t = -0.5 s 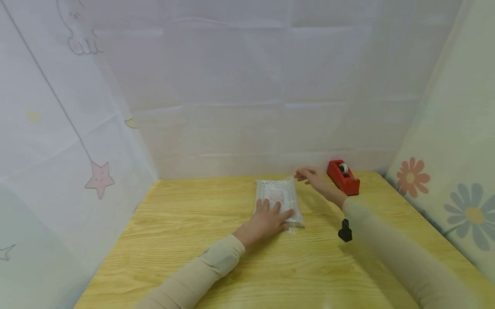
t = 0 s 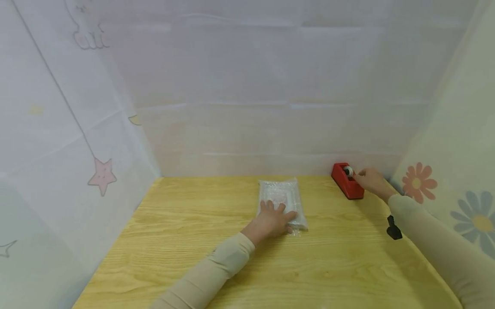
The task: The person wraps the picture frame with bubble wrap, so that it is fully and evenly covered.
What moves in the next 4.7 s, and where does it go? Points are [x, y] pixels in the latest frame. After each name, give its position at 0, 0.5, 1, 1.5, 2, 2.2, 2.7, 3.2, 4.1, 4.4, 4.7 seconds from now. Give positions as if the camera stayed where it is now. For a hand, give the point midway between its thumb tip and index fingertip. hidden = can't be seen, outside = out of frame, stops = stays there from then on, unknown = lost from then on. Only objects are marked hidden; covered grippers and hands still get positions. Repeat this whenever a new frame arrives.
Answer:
strip of clear tape: hidden [355, 177] [355, 177] [357, 177] [358, 181] [358, 182] [360, 187] [359, 189] [364, 196] [364, 201] hidden
right hand: [348, 176] [352, 180] [352, 180] [353, 178] [357, 181] [356, 182] [355, 186] [355, 189] [358, 195] [356, 196] unknown

